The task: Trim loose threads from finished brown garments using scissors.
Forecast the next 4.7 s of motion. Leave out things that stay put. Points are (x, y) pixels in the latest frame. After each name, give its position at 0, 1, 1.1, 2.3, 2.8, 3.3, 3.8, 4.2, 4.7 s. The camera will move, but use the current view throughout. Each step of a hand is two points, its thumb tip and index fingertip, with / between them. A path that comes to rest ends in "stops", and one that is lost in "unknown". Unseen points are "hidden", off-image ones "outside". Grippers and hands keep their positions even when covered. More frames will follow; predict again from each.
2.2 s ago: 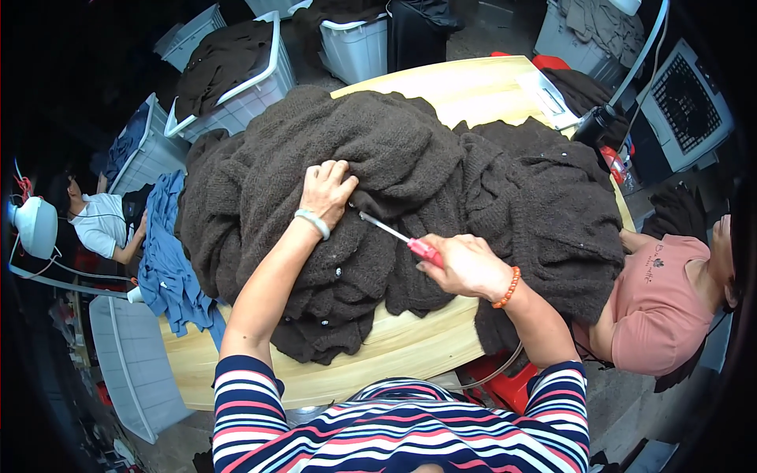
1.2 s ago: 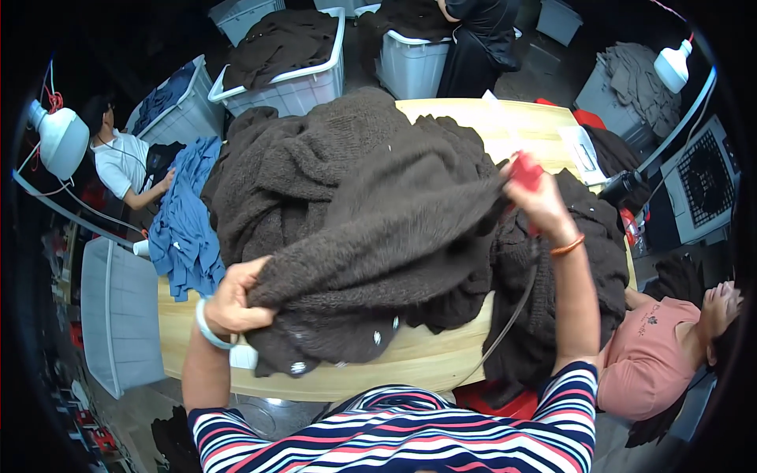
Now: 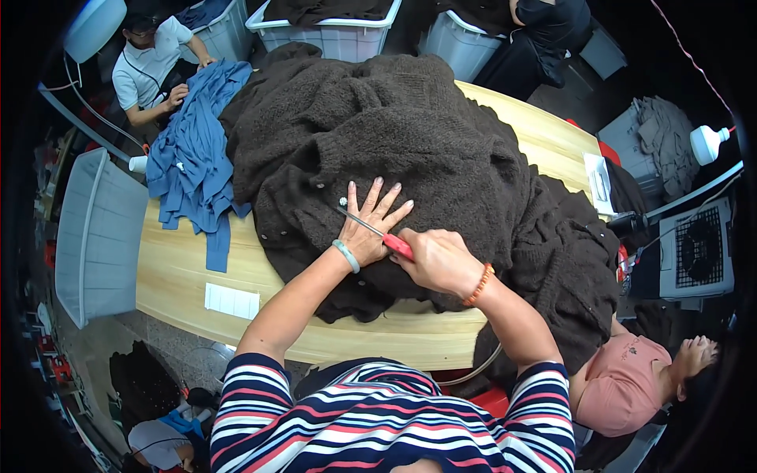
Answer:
red-handled air blow gun: (394, 244) (442, 307) (441, 305) (393, 261) (361, 233) (439, 279) (452, 315) (443, 307) (432, 313)
brown buttoned knit cardigan: (400, 189) (410, 202) (410, 202) (410, 202) (416, 198) (422, 203) (415, 201) (417, 205) (416, 207)
left hand: (390, 237)/(412, 204) (343, 222)/(340, 205) (330, 216)/(328, 205) (305, 171)/(319, 172) (318, 180)/(318, 176) (357, 215)/(362, 219) (377, 236)/(380, 239) (363, 238)/(369, 236) (346, 226)/(346, 206)
right hand: (404, 258)/(415, 248) (438, 320)/(445, 307) (437, 319)/(445, 306) (393, 275)/(404, 266) (367, 251)/(378, 245) (436, 294)/(446, 284) (449, 328)/(459, 318) (443, 318)/(453, 310) (433, 327)/(441, 316)

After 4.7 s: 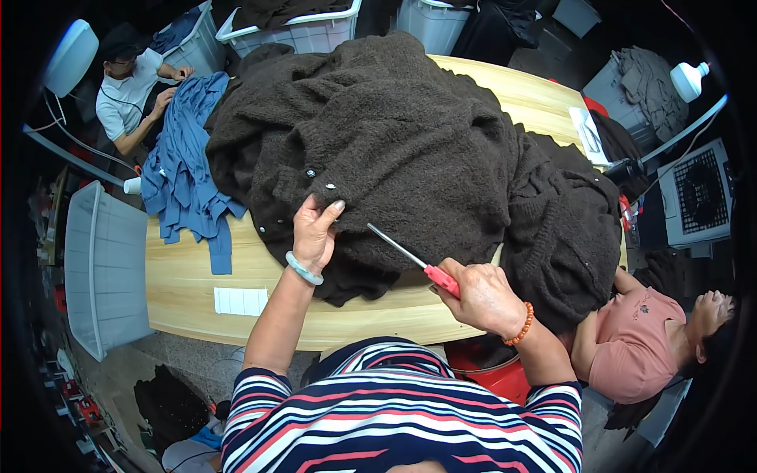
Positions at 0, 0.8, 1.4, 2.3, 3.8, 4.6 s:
red-handled air blow gun: (436, 276) (418, 249) (409, 225) (417, 208) (497, 225) (427, 193)
left hand: (339, 203)/(336, 184) (352, 216)/(352, 218) (355, 223)/(348, 223) (299, 22)/(302, 19) (424, 223)/(427, 180) (426, 220)/(434, 189)
right hand: (440, 289)/(446, 277) (423, 263)/(430, 251) (417, 239)/(426, 229) (421, 225)/(414, 198) (486, 236)/(493, 224) (427, 203)/(437, 195)

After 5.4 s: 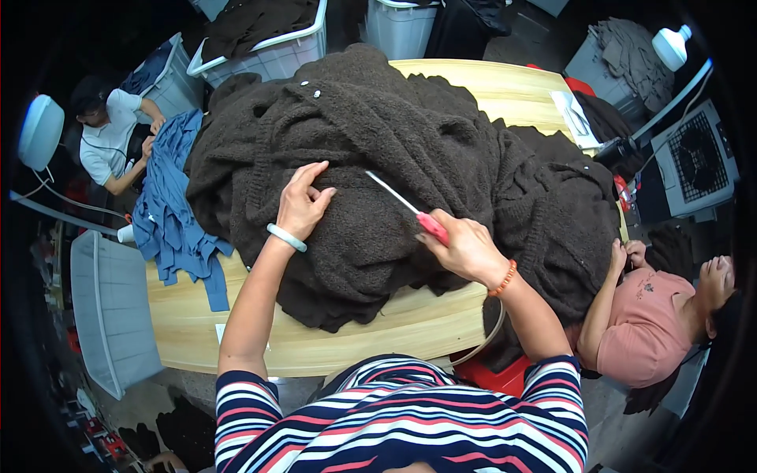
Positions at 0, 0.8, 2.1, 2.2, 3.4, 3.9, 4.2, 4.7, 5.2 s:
red-handled air blow gun: (428, 223) (440, 249) (415, 248) (420, 247) (409, 256) (420, 277) (509, 266) (595, 251) (540, 258)
brown buttoned knit cardigan: (367, 195) (367, 197) (364, 194) (365, 194) (362, 194) (378, 191) (453, 187) (578, 222) (574, 213)
brown buttoned knit cardigan: hidden hidden hidden hidden hidden hidden (329, 105) (329, 105) (431, 170)
left hand: (329, 191)/(325, 164) (370, 198)/(375, 192) (341, 190)/(331, 174) (344, 190)/(334, 175) (303, 195)/(315, 182) (370, 130)/(389, 116) (594, 297)/(612, 272) (551, 291)/(555, 281) (382, 249)/(396, 239)
right hand: (424, 237)/(433, 226) (440, 264)/(451, 255) (411, 262)/(419, 250) (416, 260)/(424, 249) (408, 270)/(419, 257) (420, 287)/(430, 276) (524, 273)/(526, 256) (587, 255)/(600, 241) (531, 268)/(540, 247)

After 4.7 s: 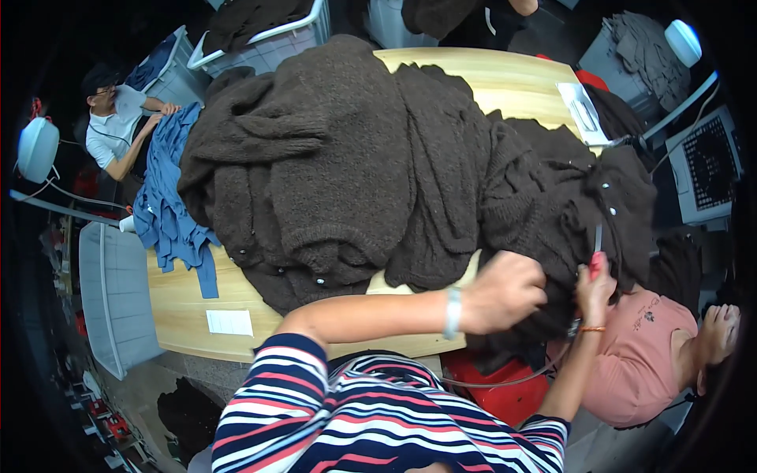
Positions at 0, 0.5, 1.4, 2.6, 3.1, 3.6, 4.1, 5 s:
red-handled air blow gun: (596, 263) (529, 266) (474, 272) (460, 291) (477, 269) (479, 242) (484, 230) (485, 222)
brown buttoned knit cardigan: (361, 166) (380, 167) (381, 160) (400, 164) (401, 161) (402, 155) (394, 157) (404, 151)
left hand: (531, 308)/(535, 298) (361, 244)/(374, 235) (296, 251)/(302, 203) (411, 229)/(414, 224) (426, 185)/(425, 176) (427, 194)/(430, 190) (427, 151)/(428, 145) (430, 165)/(432, 158)
right hand: (586, 265)/(603, 251) (518, 276)/(531, 253) (469, 284)/(475, 255) (465, 300)/(468, 285) (475, 280)/(479, 267) (480, 257)/(486, 245) (483, 242)/(488, 232) (481, 239)/(489, 233)

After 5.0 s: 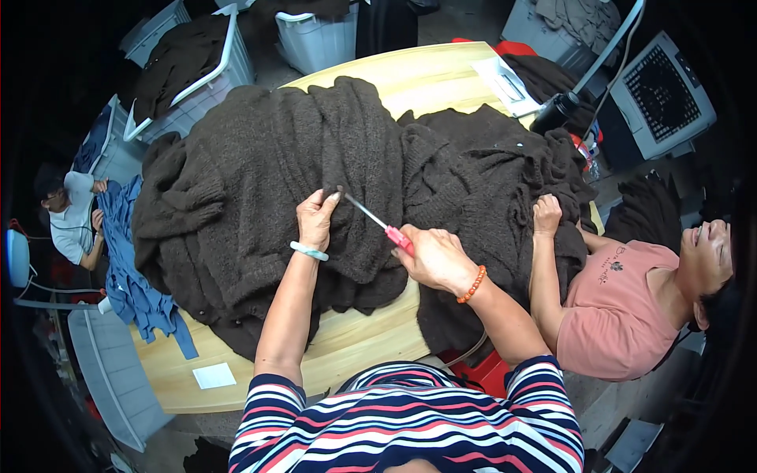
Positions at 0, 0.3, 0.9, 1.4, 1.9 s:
red-handled air blow gun: (396, 236) (407, 237) (409, 228) (516, 199) (614, 246)
brown buttoned knit cardigan: (302, 192) (298, 199) (310, 203) (342, 199) (357, 196)
left hand: (336, 193)/(337, 186) (369, 219)/(370, 217) (354, 277)/(343, 270) (391, 276)/(354, 251) (344, 286)/(339, 261)
right hand: (396, 255)/(405, 246) (406, 251)/(414, 242) (399, 249)/(414, 217) (477, 216)/(477, 194) (587, 242)/(589, 210)

